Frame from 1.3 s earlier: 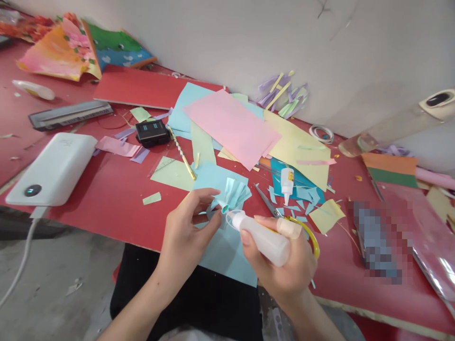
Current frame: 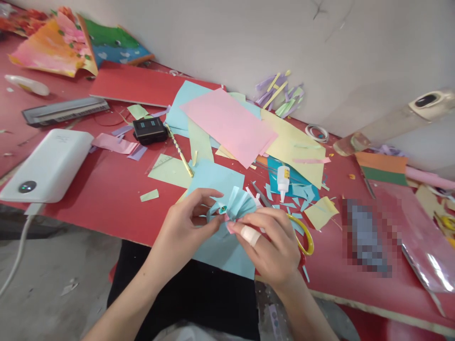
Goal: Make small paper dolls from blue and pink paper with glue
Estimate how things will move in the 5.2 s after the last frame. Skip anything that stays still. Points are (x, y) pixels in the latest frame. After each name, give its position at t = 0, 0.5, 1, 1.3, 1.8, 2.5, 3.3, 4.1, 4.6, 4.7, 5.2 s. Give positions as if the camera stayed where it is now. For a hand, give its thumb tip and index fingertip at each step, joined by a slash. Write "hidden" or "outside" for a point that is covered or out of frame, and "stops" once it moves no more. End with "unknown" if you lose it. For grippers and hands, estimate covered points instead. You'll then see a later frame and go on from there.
blue paper doll with pink waistband: (233, 207) (233, 206) (233, 206) (234, 207) (234, 209) (230, 209) (232, 210) (231, 215) stops
left hand: (222, 215)/(222, 199) (221, 217)/(227, 201) (220, 218)/(227, 200) (221, 220)/(229, 199) (221, 220)/(227, 200) (221, 218)/(223, 194) (222, 219)/(220, 189) (223, 222)/(220, 186) (220, 224)/(220, 179) (220, 222)/(220, 178) (224, 224)/(221, 184)
right hand: (239, 223)/(232, 227) (235, 218)/(230, 219) (233, 219)/(231, 220) (234, 219)/(234, 225) (236, 220)/(233, 219) (231, 217)/(227, 209) (233, 223)/(229, 223) (236, 224)/(233, 224) stops

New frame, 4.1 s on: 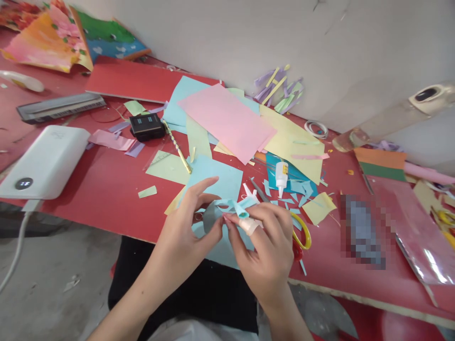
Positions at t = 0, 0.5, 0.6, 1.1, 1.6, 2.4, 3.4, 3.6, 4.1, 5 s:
scissors with red and yellow handles: (295, 228) (295, 228) (295, 228) (295, 228) (295, 228) (295, 228) (291, 215) (305, 215) (279, 247) (271, 240)
left hand: (220, 217)/(217, 181) (217, 219)/(217, 174) (217, 218)/(216, 174) (221, 219)/(218, 179) (223, 219)/(209, 180) (217, 213)/(199, 178) (211, 208)/(214, 208) (210, 210)/(211, 211) (215, 208)/(212, 211) (217, 210)/(215, 202)
right hand: (233, 218)/(230, 219) (232, 218)/(230, 219) (231, 217)/(230, 218) (232, 217)/(232, 219) (236, 218)/(234, 220) (262, 222)/(260, 217) (303, 224)/(298, 209) (304, 228)/(307, 205) (277, 258)/(287, 237) (276, 253)/(282, 234)

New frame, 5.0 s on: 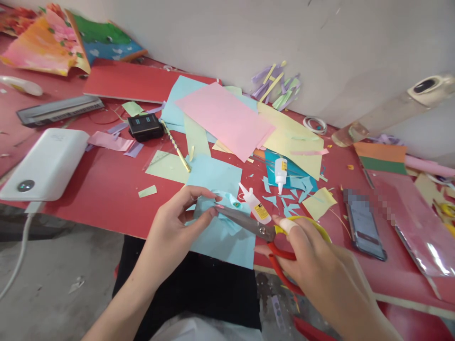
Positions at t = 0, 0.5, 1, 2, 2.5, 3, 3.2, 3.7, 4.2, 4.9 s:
blue paper doll with pink waistband: (226, 207) (226, 208) (224, 208) (242, 225) (235, 219) (236, 222) (237, 224) (238, 225) (239, 222) (244, 217)
scissors with red and yellow handles: (270, 235) (272, 234) (306, 231) (292, 213) stops
left hand: (216, 207)/(215, 199) (219, 207)/(215, 201) (214, 205)/(210, 202) (219, 224)/(237, 208) (217, 218)/(222, 200) (216, 223)/(225, 198) (218, 225)/(229, 200) (217, 229)/(228, 204) (223, 230)/(233, 202) (192, 204)/(209, 207)
right hand: (275, 248)/(282, 230) (278, 247)/(285, 232) (301, 240)/(312, 223) (243, 224)/(246, 214) (267, 209)/(267, 193) (257, 217)/(263, 198) (236, 233)/(254, 199) (235, 230)/(253, 203) (238, 226)/(255, 203) (245, 220)/(258, 201)

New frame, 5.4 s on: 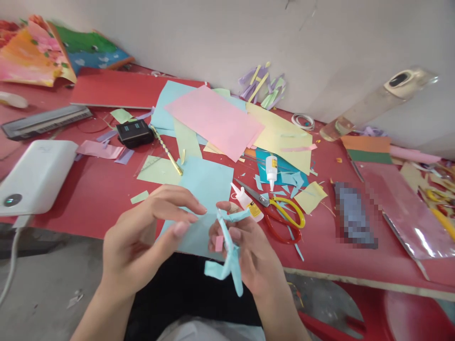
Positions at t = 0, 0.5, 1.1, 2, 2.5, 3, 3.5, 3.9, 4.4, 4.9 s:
blue paper doll with pink waistband: (230, 248) (244, 242) (243, 243) (220, 219) (214, 221) (220, 198) (211, 204) stops
left hand: (183, 215)/(195, 229) (227, 245)/(231, 238) (203, 217)/(219, 202) (206, 195)/(215, 184) (205, 183)/(208, 188) (203, 195)/(205, 200) (215, 229)/(213, 234) (211, 238)/(206, 247) (214, 246)/(207, 254) (215, 246)/(209, 256)
right hand: (229, 226)/(218, 206) (237, 221)/(223, 218) (237, 220)/(223, 221) (227, 220)/(230, 204) (225, 210)/(228, 197) (246, 203)/(248, 193) (220, 228)/(211, 222) (220, 245)/(206, 238) (224, 254)/(210, 255) (221, 249)/(212, 248)

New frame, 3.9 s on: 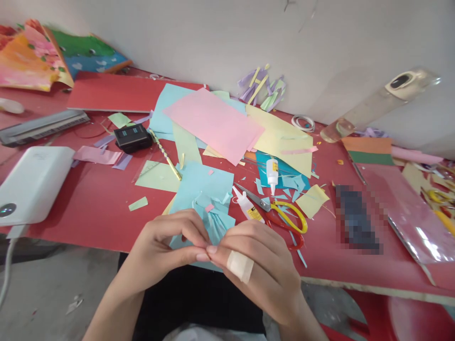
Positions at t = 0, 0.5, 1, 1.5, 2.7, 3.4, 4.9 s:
left hand: (211, 250)/(206, 259) (215, 257)/(208, 266) (216, 258)/(210, 268) (215, 263)/(211, 270) (218, 263)/(219, 259) (209, 254)/(208, 269) (200, 224)/(203, 226)
right hand: (220, 256)/(206, 250) (226, 266)/(211, 268) (222, 260)/(213, 260) (222, 260)/(214, 258) (224, 250)/(216, 240) (219, 257)/(217, 234) (233, 305)/(207, 217)

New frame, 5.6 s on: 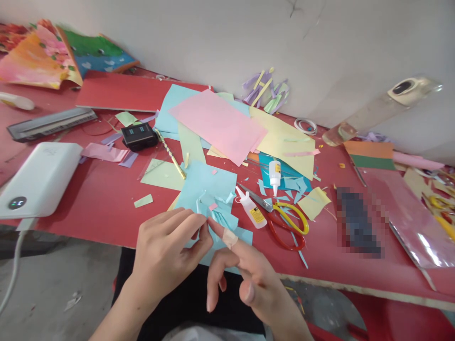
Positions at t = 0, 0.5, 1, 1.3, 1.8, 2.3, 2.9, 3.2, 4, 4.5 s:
blue paper doll with pink waistband: (215, 210) (215, 210) (215, 210) (215, 210) (215, 210) (215, 210) (217, 211) (224, 211) (222, 219) (221, 212)
left hand: (200, 221)/(201, 237) (202, 225)/(207, 231) (202, 222)/(204, 237) (198, 218)/(201, 230) (202, 223)/(206, 229) (196, 217)/(198, 229) (188, 213)/(186, 231) (193, 211)/(197, 214) (210, 215)/(211, 209) (211, 209)/(212, 204)
right hand: (245, 302)/(206, 219) (222, 305)/(207, 220) (217, 282)/(203, 223) (222, 272)/(204, 222) (213, 275)/(207, 222) (211, 268)/(199, 228) (222, 219)/(215, 205) (233, 214)/(226, 204) (223, 215)/(223, 219) (232, 215)/(225, 206)

